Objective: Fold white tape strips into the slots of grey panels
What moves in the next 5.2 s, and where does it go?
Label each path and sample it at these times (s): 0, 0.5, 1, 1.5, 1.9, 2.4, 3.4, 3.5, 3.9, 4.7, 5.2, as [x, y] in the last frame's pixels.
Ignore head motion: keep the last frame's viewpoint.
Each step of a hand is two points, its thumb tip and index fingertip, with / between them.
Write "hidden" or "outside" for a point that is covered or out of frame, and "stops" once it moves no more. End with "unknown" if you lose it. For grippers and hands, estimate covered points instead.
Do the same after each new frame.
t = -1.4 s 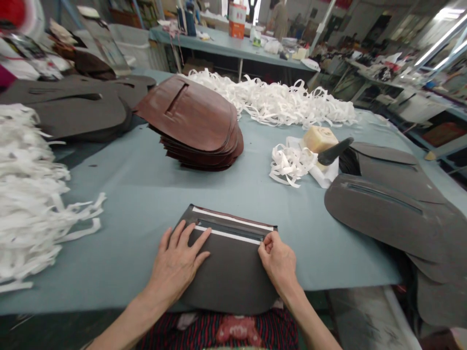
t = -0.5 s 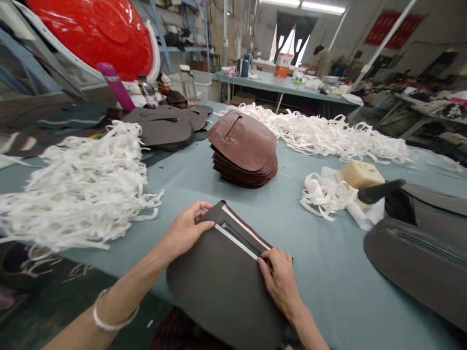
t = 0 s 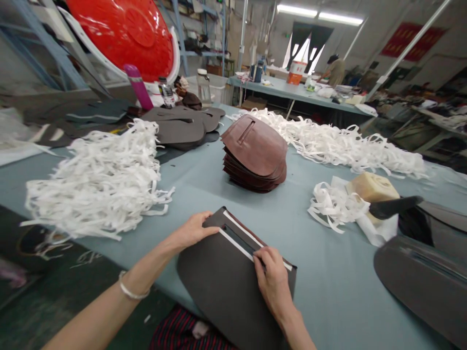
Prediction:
grey slotted panel with brown reverse: [233, 282] [231, 278] [234, 284] [244, 277] [245, 275] [243, 276] [242, 276] [243, 276] [241, 277] [239, 272] [251, 286]
white tape strip: [241, 248] [237, 245] [244, 254] [250, 250] [251, 250] [249, 249] [252, 251] [253, 251] [253, 250] [244, 247] [247, 254]
left hand: [220, 229]/[221, 222] [216, 223]/[217, 210] [223, 240]/[225, 230] [222, 246]/[221, 235] [223, 250]/[228, 240] [224, 263]/[229, 248] [227, 265]/[235, 244] [228, 264]/[237, 245] [236, 264]/[241, 246] [263, 273]/[278, 263] [218, 236]/[216, 223]
right hand: [256, 258]/[253, 258] [252, 260]/[255, 264] [258, 276]/[266, 279] [284, 258]/[282, 262] [286, 269]/[279, 270] [282, 259]/[279, 257] [285, 267]/[283, 274] [287, 267]/[284, 274] [287, 267]/[285, 273] [286, 268]/[287, 264] [256, 253]/[253, 250]

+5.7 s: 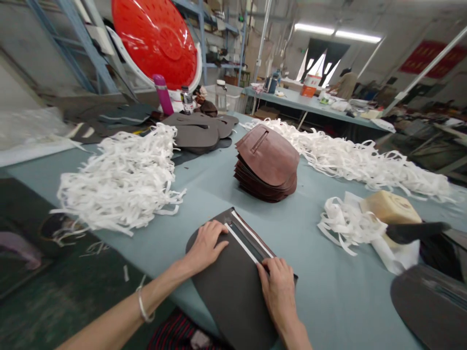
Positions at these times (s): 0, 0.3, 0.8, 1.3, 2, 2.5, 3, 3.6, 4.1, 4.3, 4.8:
grey slotted panel with brown reverse: [239, 277] [233, 277] [227, 276] [226, 276] [226, 279] [227, 284] [235, 279] [241, 281] [253, 275] [248, 265] [213, 255]
white tape strip: [244, 247] [262, 271] [263, 276] [260, 273] [262, 278] [246, 255] [263, 279] [244, 253] [249, 277] stops
left hand: [226, 238]/[227, 232] [223, 241]/[229, 229] [221, 242]/[229, 222] [221, 242]/[230, 223] [224, 242]/[232, 230] [226, 244]/[236, 235] [227, 246]/[239, 240] [260, 301]/[269, 281] [228, 277]/[238, 250] [223, 245]/[234, 236] [180, 216]/[185, 203]
right hand: [261, 263]/[261, 267] [241, 239]/[235, 235] [236, 233]/[237, 235] [234, 234]/[230, 227] [236, 244]/[232, 239] [261, 281]/[253, 269] [242, 255]/[238, 247] [273, 308]/[265, 294] [251, 325]/[240, 319] [242, 304]/[240, 291] [201, 221]/[196, 217]

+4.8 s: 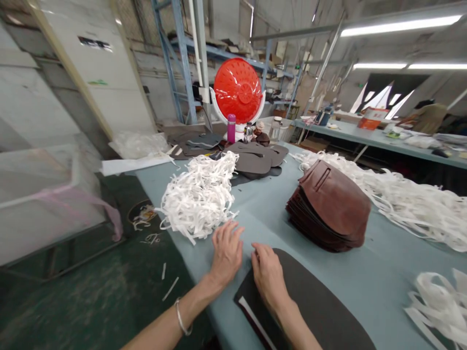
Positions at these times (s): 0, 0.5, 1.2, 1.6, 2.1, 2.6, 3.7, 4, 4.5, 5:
grey slotted panel with brown reverse: [299, 309] [299, 309] [299, 309] outside [310, 309] stops
white tape strip: hidden hidden [298, 264] [339, 344] [318, 323] [331, 338] [301, 322] [296, 320] [294, 328] [291, 331]
left hand: [240, 241]/[246, 229] [221, 230]/[226, 219] [223, 232]/[227, 220] [294, 297]/[296, 279] [301, 285]/[296, 288] [297, 294]/[292, 296] [276, 291]/[274, 286] [269, 286]/[264, 285] [257, 284]/[256, 288] [254, 284]/[255, 288]
right hand: [257, 253]/[251, 246] [258, 242]/[254, 245] [300, 271]/[301, 278] [336, 324]/[333, 329] outside outside outside outside outside outside

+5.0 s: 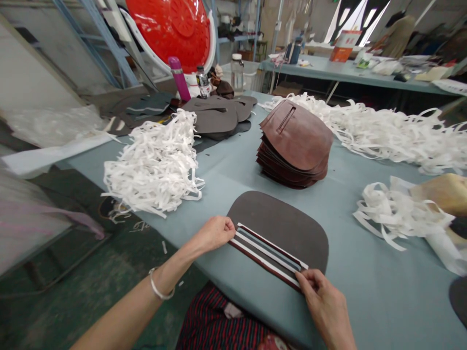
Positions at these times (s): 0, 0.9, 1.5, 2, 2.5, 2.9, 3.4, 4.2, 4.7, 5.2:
white tape strip: [266, 255] [274, 256] [271, 252] [265, 241] [262, 239] [287, 264] [265, 245] [271, 253] [263, 240] [273, 255]
left hand: [231, 232]/[233, 235] [241, 254]/[251, 239] [246, 256]/[256, 240] [253, 240]/[252, 226] [244, 233]/[246, 224] [243, 232]/[246, 218] [245, 234]/[248, 220] [243, 237]/[255, 230] [276, 275]/[287, 262] [249, 240]/[257, 229]
right hand: [299, 273]/[301, 283] [311, 280]/[308, 285] [308, 278]/[305, 277] [289, 252]/[285, 257] [288, 251]/[286, 256] [253, 228]/[245, 224] [291, 278]/[281, 261] [295, 283]/[287, 269] [300, 293]/[291, 280] [300, 292]/[290, 279]

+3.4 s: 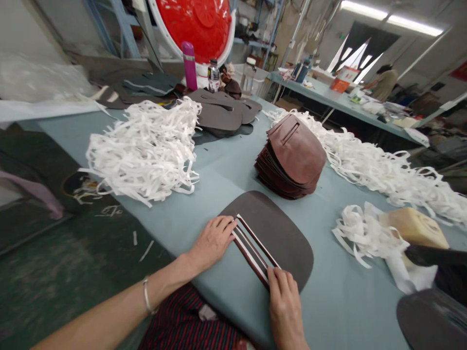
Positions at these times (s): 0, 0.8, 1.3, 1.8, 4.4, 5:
grey slotted panel with brown reverse: [266, 239] [269, 242] [269, 244] [269, 243] [300, 146] [300, 146]
grey slotted panel: [436, 321] [436, 321] [436, 321] [436, 321] outside [326, 312]
white tape strip: [252, 250] [257, 258] [251, 245] [259, 261] hidden hidden
left hand: [234, 236]/[239, 223] [232, 240]/[244, 233] [259, 281]/[271, 269] [237, 243]/[247, 233] [294, 245]/[285, 239] [286, 257]/[281, 246]
right hand: [273, 285]/[266, 268] [276, 290]/[269, 276] [280, 300]/[272, 287] [280, 299]/[271, 285] outside [333, 304]/[360, 304]

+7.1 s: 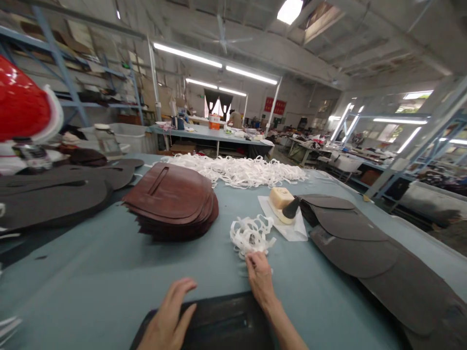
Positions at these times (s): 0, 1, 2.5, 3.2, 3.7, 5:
grey slotted panel: [212, 327] [212, 327] [212, 327] [212, 327] [212, 327] outside
white tape strip: [250, 253] [306, 250] [204, 308] [203, 309] [207, 308] [210, 308]
left hand: [191, 308]/[196, 288] [244, 244]/[256, 227] [150, 319]/[147, 329] [156, 318]/[147, 332] [156, 325]/[161, 319] [145, 309]/[157, 303]
right hand: [250, 258]/[246, 261] [343, 291]/[338, 288] [247, 299]/[249, 309] [252, 299]/[251, 308] [252, 300]/[251, 299] [170, 301]/[164, 306]

